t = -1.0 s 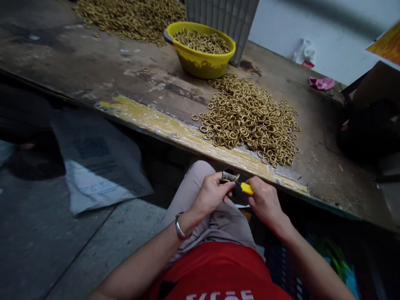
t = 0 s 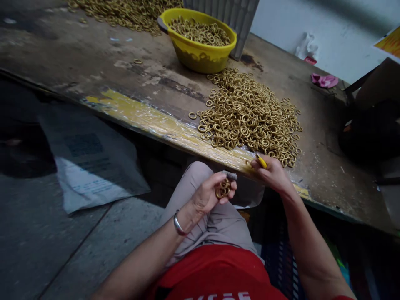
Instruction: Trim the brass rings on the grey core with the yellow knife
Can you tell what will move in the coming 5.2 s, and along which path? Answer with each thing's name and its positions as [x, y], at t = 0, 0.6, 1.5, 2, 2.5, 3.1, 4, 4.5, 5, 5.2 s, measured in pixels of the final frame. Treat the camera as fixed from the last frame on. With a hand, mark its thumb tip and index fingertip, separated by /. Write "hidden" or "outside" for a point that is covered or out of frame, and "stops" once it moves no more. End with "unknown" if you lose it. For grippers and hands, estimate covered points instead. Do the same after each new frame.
yellow utility knife: [262, 162] [252, 189] [265, 161] [263, 181] [249, 192] [270, 153] [267, 177] [259, 182] [247, 187] [251, 174]
bunch of brass rings: [223, 189] [226, 203] [229, 199] [229, 202] [228, 191] [241, 190] hidden hidden hidden hidden
brass ring: [249, 164] [241, 187] hidden hidden hidden hidden hidden hidden hidden hidden
brass ring: hidden hidden hidden hidden hidden hidden [251, 179] [243, 182] [240, 180] [243, 191]
left hand: [231, 176]/[231, 181] [242, 189]/[237, 192] [240, 187]/[239, 188] [244, 190]/[242, 192] [243, 191]/[238, 193] [245, 196]/[243, 192] [248, 183]/[244, 183] [240, 186]/[242, 183] [240, 188]/[240, 186] [241, 197]/[241, 198]
right hand: [254, 164]/[256, 170] [252, 191]/[246, 191] [267, 165]/[266, 167] [247, 183]/[245, 187] [256, 194]/[246, 189] [270, 156]/[271, 154] [252, 169]/[253, 170] [246, 174]/[240, 177] [253, 192]/[244, 186] [260, 180]/[255, 179]

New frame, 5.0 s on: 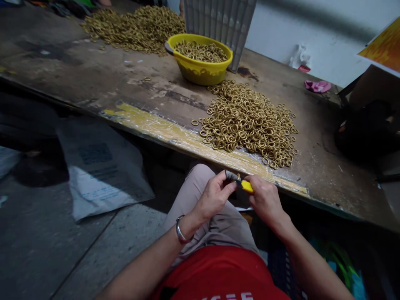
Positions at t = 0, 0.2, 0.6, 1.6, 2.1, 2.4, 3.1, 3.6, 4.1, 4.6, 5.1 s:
yellow utility knife: [246, 185] [250, 174] [255, 181] [252, 181] [244, 194] [244, 194] [263, 155] [264, 173] [251, 187] [248, 186] [273, 164]
bunch of brass rings: hidden hidden [226, 188] hidden hidden hidden [230, 189] [228, 192] [228, 194] [231, 194] [233, 193]
brass ring: [238, 177] [240, 186] [233, 175] [237, 191] [235, 184] [235, 184] [237, 182] hidden hidden hidden hidden
brass ring: hidden hidden hidden hidden hidden hidden hidden [242, 176] [240, 179] [239, 177] [241, 190]
left hand: [239, 183]/[239, 183] [239, 191]/[239, 192] [237, 181]/[233, 180] [236, 195]/[237, 196] [235, 190]/[233, 193] [235, 191]/[234, 193] [236, 185]/[235, 183] [238, 176]/[238, 182] [243, 185]/[240, 188] [241, 186]/[238, 189] [243, 191]/[239, 192]
right hand: [252, 189]/[243, 185] [258, 179]/[254, 178] [237, 184]/[238, 186] [239, 181]/[243, 192] [249, 194]/[245, 195] [244, 190]/[244, 194] [262, 157]/[267, 160] [248, 174]/[250, 180] [249, 187]/[245, 187] [252, 178]/[252, 181] [276, 167]/[275, 169]

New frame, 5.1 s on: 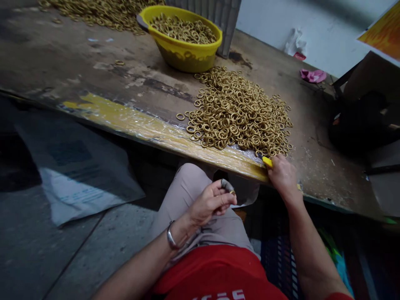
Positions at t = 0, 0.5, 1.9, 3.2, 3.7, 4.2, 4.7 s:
yellow utility knife: [267, 162] [247, 184] [269, 163] [256, 167] [262, 162] [248, 187] [240, 188]
bunch of brass rings: [224, 197] hidden [220, 194] [218, 202] [218, 189] [214, 209] [215, 192]
brass ring: hidden hidden hidden hidden [243, 164] [232, 183] [232, 182]
left hand: [235, 196]/[231, 195] [231, 190]/[231, 188] [230, 184]/[231, 184] [237, 199]/[231, 202] [227, 177]/[230, 181] [234, 190]/[231, 192] [231, 190]/[227, 195]
right hand: [270, 165]/[269, 166] [233, 178]/[237, 183] [261, 164]/[263, 170] [261, 174]/[256, 172] [249, 161]/[250, 168] [241, 188]/[235, 187] [246, 183]/[242, 182]

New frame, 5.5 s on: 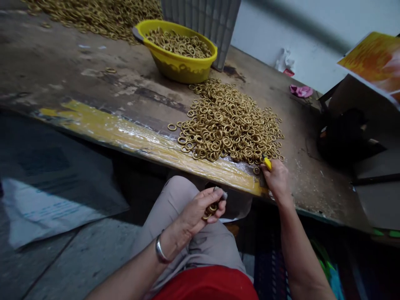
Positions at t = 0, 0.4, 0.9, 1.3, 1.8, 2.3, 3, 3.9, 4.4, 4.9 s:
yellow utility knife: [267, 163] [272, 170] [245, 200] [241, 210] [234, 193] [233, 157] [235, 188] [228, 194] [245, 164] [243, 184]
bunch of brass rings: [211, 210] [213, 213] [203, 227] [199, 224] [200, 222] [198, 216] [203, 199] [200, 201] [195, 207] [201, 215]
brass ring: [257, 170] [256, 171] [225, 202] [220, 205] [220, 215] hidden hidden hidden hidden hidden
left hand: [224, 192]/[220, 200] [229, 195]/[224, 201] [223, 205]/[221, 209] [220, 215]/[218, 215] [224, 226]/[218, 233] [214, 201]/[213, 205] [217, 199]/[216, 193] [215, 195]/[210, 201] [212, 195]/[212, 196] [215, 200]/[220, 198]
right hand: [265, 165]/[266, 167] [261, 167]/[259, 170] [228, 203]/[228, 208] [233, 209]/[225, 208] [247, 196]/[239, 194] [240, 160]/[235, 157] [220, 182]/[228, 188] [233, 191]/[229, 193] [241, 167]/[244, 171] [225, 187]/[224, 190]

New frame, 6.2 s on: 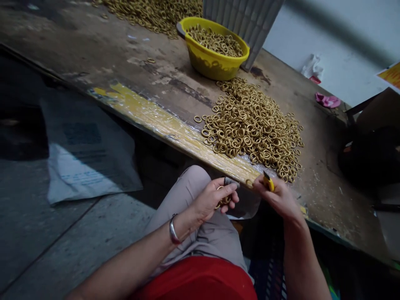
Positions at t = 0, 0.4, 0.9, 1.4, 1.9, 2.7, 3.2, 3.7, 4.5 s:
yellow utility knife: [269, 182] [261, 196] [248, 205] [274, 169] [276, 155] [257, 185] [252, 199] [242, 200] [243, 196]
bunch of brass rings: [223, 198] [220, 211] [220, 207] [235, 198] hidden hidden hidden hidden hidden
brass ring: [249, 183] [239, 198] [242, 199] hidden hidden hidden hidden hidden hidden
brass ring: hidden hidden hidden hidden [262, 160] [237, 182] [235, 189] [236, 196] [234, 190]
left hand: [238, 185]/[236, 192] [241, 202]/[238, 202] [242, 208]/[237, 209] [235, 205]/[234, 204] [240, 189]/[236, 194] [240, 187]/[236, 188] [239, 199]/[231, 200] [235, 205]/[230, 210] [233, 201]/[229, 205]
right hand: [256, 182]/[260, 191] [246, 196]/[246, 205] [253, 205]/[245, 201] [271, 169]/[268, 167] [265, 154]/[265, 159] [240, 181]/[238, 177] [244, 195]/[235, 189] [251, 200]/[241, 194] [250, 196]/[242, 191]

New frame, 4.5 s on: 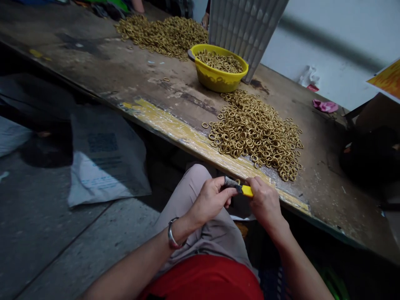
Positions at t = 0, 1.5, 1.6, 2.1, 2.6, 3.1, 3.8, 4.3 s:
yellow utility knife: [246, 191] [262, 193] [258, 197] [244, 200] [263, 163] [275, 163] [250, 182] [252, 187]
brass ring: [238, 182] [235, 195] [236, 194] [235, 189] [234, 186] [234, 182] hidden hidden
brass ring: hidden hidden hidden hidden hidden [256, 163] [243, 172] [243, 175]
left hand: [237, 191]/[234, 195] [236, 193]/[234, 195] [238, 192]/[235, 194] [238, 194]/[238, 192] [237, 186]/[235, 193] [245, 170]/[241, 174] [245, 179]/[239, 184] [245, 181]/[242, 184]
right hand: [253, 191]/[246, 187] [244, 192]/[243, 192] [246, 194]/[242, 194] [248, 198]/[240, 194] [261, 165]/[261, 167] [261, 161]/[260, 167] [256, 185]/[247, 179] [256, 186]/[248, 183]

